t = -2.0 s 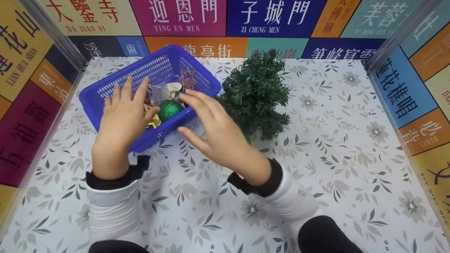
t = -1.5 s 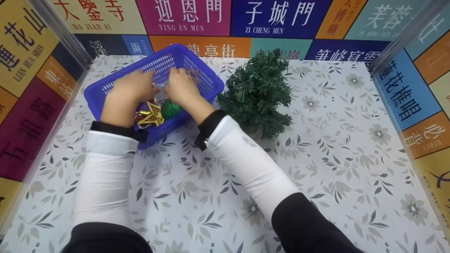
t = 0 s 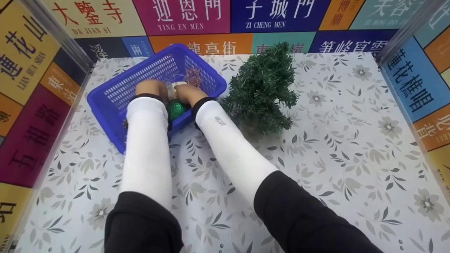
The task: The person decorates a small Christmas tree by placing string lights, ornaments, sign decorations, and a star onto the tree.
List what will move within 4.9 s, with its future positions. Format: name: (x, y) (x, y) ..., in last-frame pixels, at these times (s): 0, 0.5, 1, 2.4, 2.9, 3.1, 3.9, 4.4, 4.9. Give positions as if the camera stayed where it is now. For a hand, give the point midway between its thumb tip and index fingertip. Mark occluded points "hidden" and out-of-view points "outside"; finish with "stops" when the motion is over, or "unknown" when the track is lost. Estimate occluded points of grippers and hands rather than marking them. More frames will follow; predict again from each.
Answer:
clear string lights with battery box: (171, 89) (170, 88) (166, 86) (161, 66) (162, 55) (157, 45) (166, 59) (166, 69) (168, 65)
right hand: (181, 87) (187, 96) (177, 91) (172, 38) (179, 34) (180, 30) (185, 55) (171, 68) (170, 68)

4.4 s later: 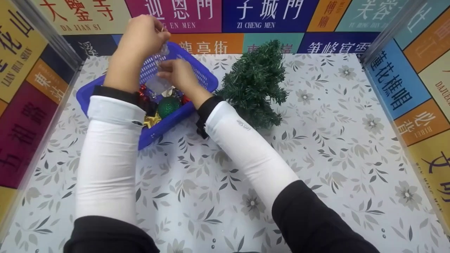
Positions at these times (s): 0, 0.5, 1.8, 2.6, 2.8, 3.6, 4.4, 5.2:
clear string lights with battery box: (159, 65) (161, 60) (239, 142) (256, 163) (255, 167) (261, 159) (266, 160) (268, 159)
left hand: (172, 30) (180, 19) (220, 137) (245, 164) (239, 165) (229, 156) (243, 161) (244, 167)
right hand: (163, 66) (162, 65) (245, 163) (268, 172) (268, 176) (295, 153) (303, 150) (305, 137)

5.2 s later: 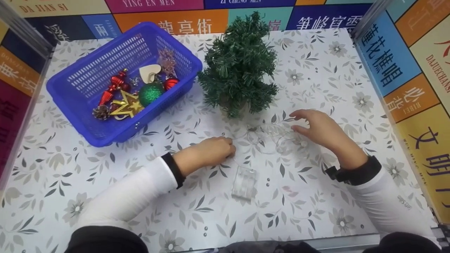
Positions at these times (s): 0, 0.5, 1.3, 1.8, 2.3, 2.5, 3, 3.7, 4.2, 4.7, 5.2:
clear string lights with battery box: (257, 144) (250, 146) (258, 150) (257, 149) (263, 139) (261, 139) (257, 142) (255, 144) (243, 148) (243, 147) (246, 144)
left hand: (234, 153) (240, 150) (253, 147) (248, 151) (240, 138) (237, 137) (230, 137) (236, 127) (238, 122) (240, 123) (237, 119)
right hand: (294, 120) (264, 140) (254, 153) (272, 141) (289, 126) (290, 125) (291, 127) (287, 127) (252, 146) (238, 153) (249, 145)

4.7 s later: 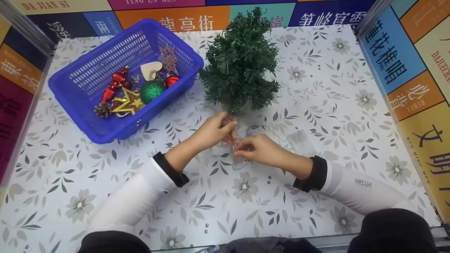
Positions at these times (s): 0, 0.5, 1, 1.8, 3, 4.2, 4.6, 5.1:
clear string lights with battery box: (245, 144) (247, 142) (266, 137) (280, 127) (278, 132) (277, 134) (273, 136) (263, 136)
left hand: (242, 120) (238, 117) (225, 114) (214, 116) (210, 116) (216, 106) stops
right hand: (239, 151) (250, 142) (290, 118) (338, 86) (315, 97) (311, 114) (280, 120) (260, 139)

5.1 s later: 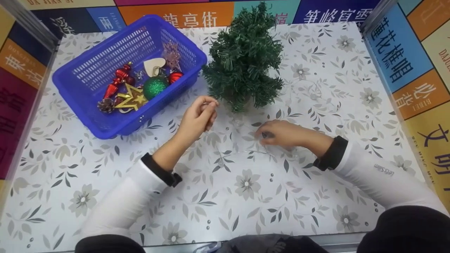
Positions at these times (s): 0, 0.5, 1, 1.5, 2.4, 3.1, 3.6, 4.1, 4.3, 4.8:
clear string lights with battery box: (266, 134) (269, 130) (268, 127) (268, 126) (264, 114) (260, 107) (256, 101) (249, 101) (247, 101) (245, 101)
left hand: (221, 101) (216, 105) (219, 108) (219, 107) (220, 117) (219, 115) (220, 115) (212, 104) (208, 101) (204, 94)
right hand: (263, 137) (275, 127) (284, 119) (287, 115) (304, 92) (301, 71) (297, 58) (285, 57) (285, 60) (283, 67)

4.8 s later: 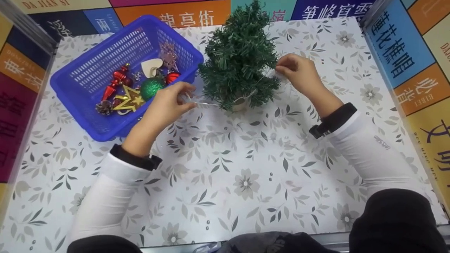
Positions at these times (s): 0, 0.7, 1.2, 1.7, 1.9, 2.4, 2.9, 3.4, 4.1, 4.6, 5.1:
clear string lights with battery box: (243, 100) (243, 100) (242, 101) (242, 100) (242, 100) (242, 100) (244, 104) (245, 105) (258, 106) (265, 107) (269, 99)
left hand: (200, 94) (198, 81) (197, 76) (203, 76) (204, 74) (204, 74) (205, 77) (200, 82) (196, 90) (199, 94) (200, 98)
right hand: (280, 65) (267, 65) (260, 62) (262, 66) (264, 64) (278, 60) (286, 103) (277, 113) (310, 90) (324, 78) (331, 47)

